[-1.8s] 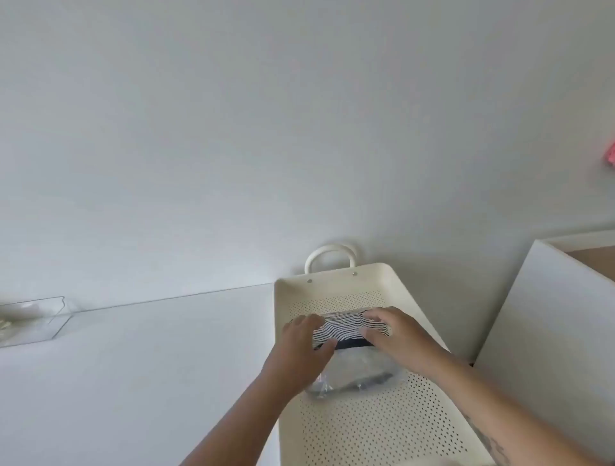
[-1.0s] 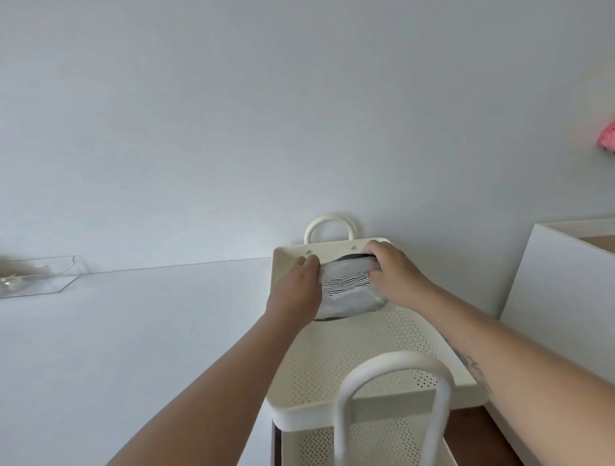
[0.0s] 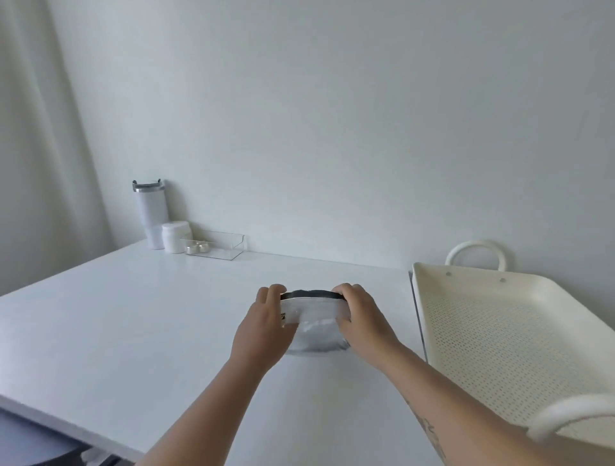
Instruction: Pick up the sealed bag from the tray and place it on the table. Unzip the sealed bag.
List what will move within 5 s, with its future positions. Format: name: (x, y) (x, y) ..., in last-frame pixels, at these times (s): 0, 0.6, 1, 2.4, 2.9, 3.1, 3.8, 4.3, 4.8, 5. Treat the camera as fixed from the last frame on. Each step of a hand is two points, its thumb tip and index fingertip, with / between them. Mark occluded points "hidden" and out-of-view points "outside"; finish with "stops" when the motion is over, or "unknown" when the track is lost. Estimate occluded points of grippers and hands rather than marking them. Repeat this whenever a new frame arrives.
clear zip bag with black stripes: (315, 321) (314, 338) (311, 339) (312, 337) (311, 337) (311, 335) (311, 334) (316, 332) (316, 325) (311, 325)
left hand: (293, 313)/(287, 294) (288, 351)/(280, 328) (279, 346)/(261, 349) (260, 339)/(250, 350) (266, 336)/(262, 335) (263, 337)/(263, 341) (270, 341)/(262, 333) (271, 356)/(272, 342) (299, 320)/(310, 307) (324, 330)/(346, 311)
right hand: (344, 313)/(332, 297) (346, 344)/(348, 321) (348, 355)/(358, 358) (369, 356)/(380, 360) (360, 346)/(366, 352) (360, 353)/(368, 360) (350, 361)/(358, 346) (368, 356)/(371, 355) (361, 360)/(360, 358) (362, 365)/(358, 362)

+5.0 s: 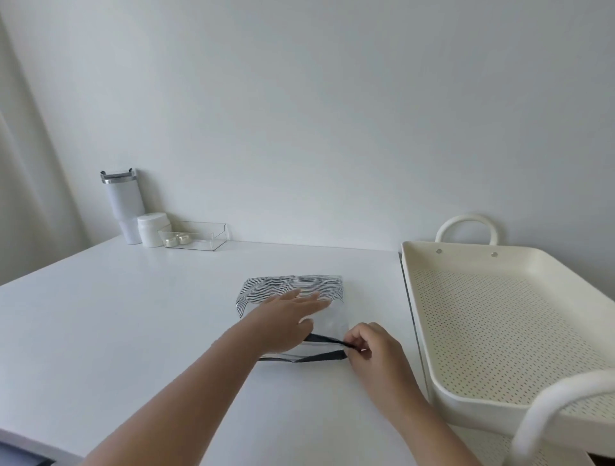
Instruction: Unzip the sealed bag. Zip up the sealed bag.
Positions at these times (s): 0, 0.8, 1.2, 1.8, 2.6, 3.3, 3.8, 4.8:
clear zip bag with black stripes: (293, 313) (284, 323) (280, 331) (278, 316) (278, 311) (277, 312) (279, 315) (278, 324)
left hand: (308, 317)/(331, 296) (285, 323)/(280, 312) (236, 331)/(254, 318) (246, 338)/(256, 319) (280, 359)/(281, 356) (285, 366)/(284, 360) (263, 361)/(271, 364) (278, 364)/(274, 358)
right hand: (349, 352)/(344, 349) (370, 352)/(352, 347) (287, 415)/(274, 364) (293, 376)/(279, 378) (294, 357)/(287, 353) (288, 357)/(289, 358) (311, 351)/(310, 350) (307, 356)/(306, 357)

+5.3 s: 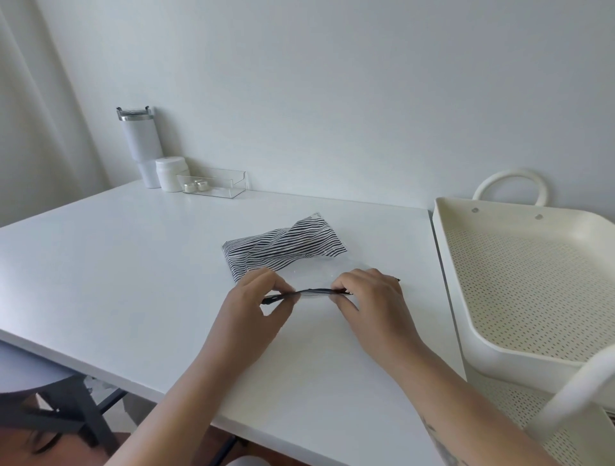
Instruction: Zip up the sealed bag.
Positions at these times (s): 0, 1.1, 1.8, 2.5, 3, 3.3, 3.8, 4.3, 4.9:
clear zip bag with black stripes: (304, 263) (302, 266) (288, 263) (278, 266) (274, 266) (273, 266) (275, 266) stops
left hand: (296, 297)/(291, 295) (280, 305)/(286, 305) (295, 302)/(291, 293) (307, 295)/(312, 290) (314, 296)/(317, 291) (313, 296)/(317, 296) (316, 287)/(314, 292) (318, 286)/(318, 289) (314, 284)/(311, 287)
right hand: (334, 297)/(333, 298) (331, 301)/(329, 299) (358, 287)/(356, 282) (350, 289)/(342, 284) (335, 291)/(330, 292) (333, 292)/(328, 292) (335, 290)/(332, 293) (331, 286)/(331, 288) (332, 286)/(325, 286)

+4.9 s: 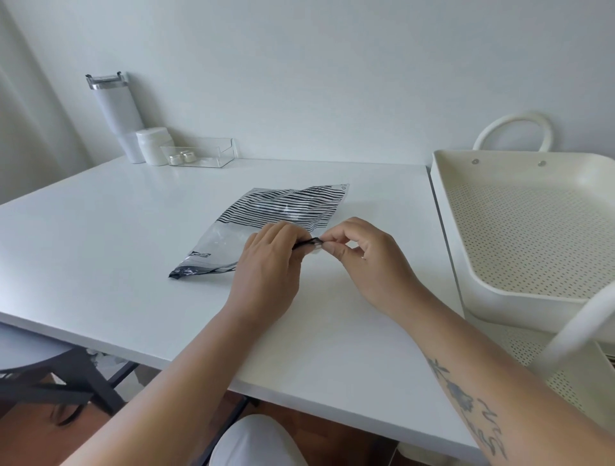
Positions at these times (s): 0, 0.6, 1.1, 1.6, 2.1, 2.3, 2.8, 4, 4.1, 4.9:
clear zip bag with black stripes: (269, 227) (271, 226) (272, 227) (275, 226) (278, 225) (282, 225) (295, 228) (319, 224) (322, 225) (332, 221)
left hand: (307, 243)/(304, 246) (300, 243)/(302, 244) (302, 248)/(297, 254) (299, 256)/(295, 261) (297, 258)/(298, 260) (307, 260)/(301, 256) (305, 265)/(299, 258) (300, 258)/(290, 265) (304, 264)/(296, 264) (295, 261)/(292, 254)
right hand: (325, 243)/(318, 243) (326, 240)/(322, 237) (328, 242)/(326, 239) (329, 254)/(327, 253) (337, 254)/(327, 244) (334, 250)/(331, 255) (341, 252)/(340, 261) (320, 259)/(319, 256) (326, 253)/(330, 259) (332, 255)/(329, 256)

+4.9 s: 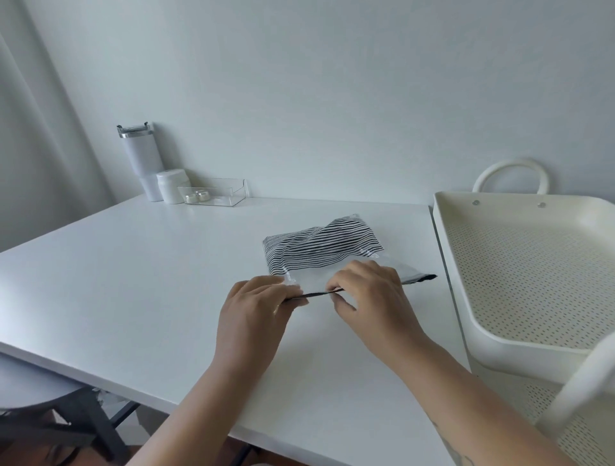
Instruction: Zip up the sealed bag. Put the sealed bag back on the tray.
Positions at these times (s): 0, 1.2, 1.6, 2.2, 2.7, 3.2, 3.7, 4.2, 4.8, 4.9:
clear zip bag with black stripes: (336, 264) (296, 287) (293, 293) (314, 295) (310, 298) (314, 297) (303, 298) (310, 300) stops
left hand: (301, 303)/(299, 296) (308, 285)/(303, 281) (299, 299)/(298, 284) (267, 282)/(269, 263) (268, 282)/(271, 266) (271, 281)/(270, 264) (260, 263)/(264, 260) (259, 273)/(262, 273) (258, 274)/(261, 285) (259, 274)/(260, 285)
right hand: (337, 297)/(334, 299) (390, 290)/(366, 262) (304, 283)/(308, 260) (283, 277)/(281, 257) (316, 270)/(325, 248) (294, 298)/(300, 270) (312, 254)/(310, 230) (316, 265)/(323, 244) (286, 294)/(293, 268) (300, 292)/(309, 265)

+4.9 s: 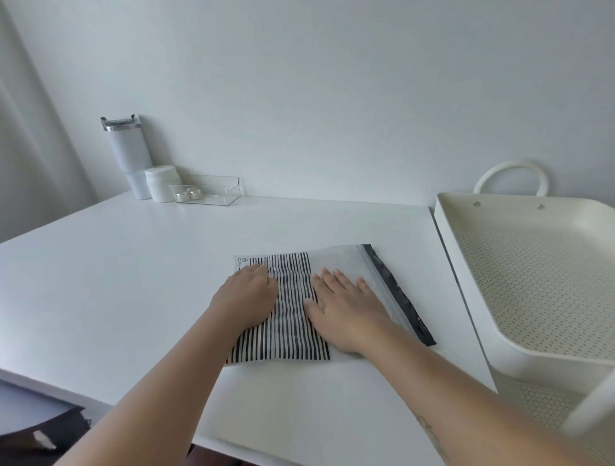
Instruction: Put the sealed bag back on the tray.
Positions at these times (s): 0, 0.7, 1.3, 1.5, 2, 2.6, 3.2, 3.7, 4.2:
clear zip bag with black stripes: (319, 304) (320, 304) (314, 303) (314, 305) (317, 290) (313, 271) (331, 180) (519, 91) (604, 208)
left hand: (263, 279)/(264, 291) (299, 290)/(282, 268) (297, 285)/(289, 263) (305, 302)/(287, 274) (319, 303)/(310, 287) (307, 293)/(299, 303) (301, 115)/(305, 117) outside (578, 193)/(581, 199)
right hand: (308, 298)/(315, 269) (327, 294)/(331, 267) (354, 301)/(353, 275) (366, 307)/(360, 283) (366, 319)/(350, 294) (362, 299)/(356, 301) (368, 114)/(365, 118) outside outside

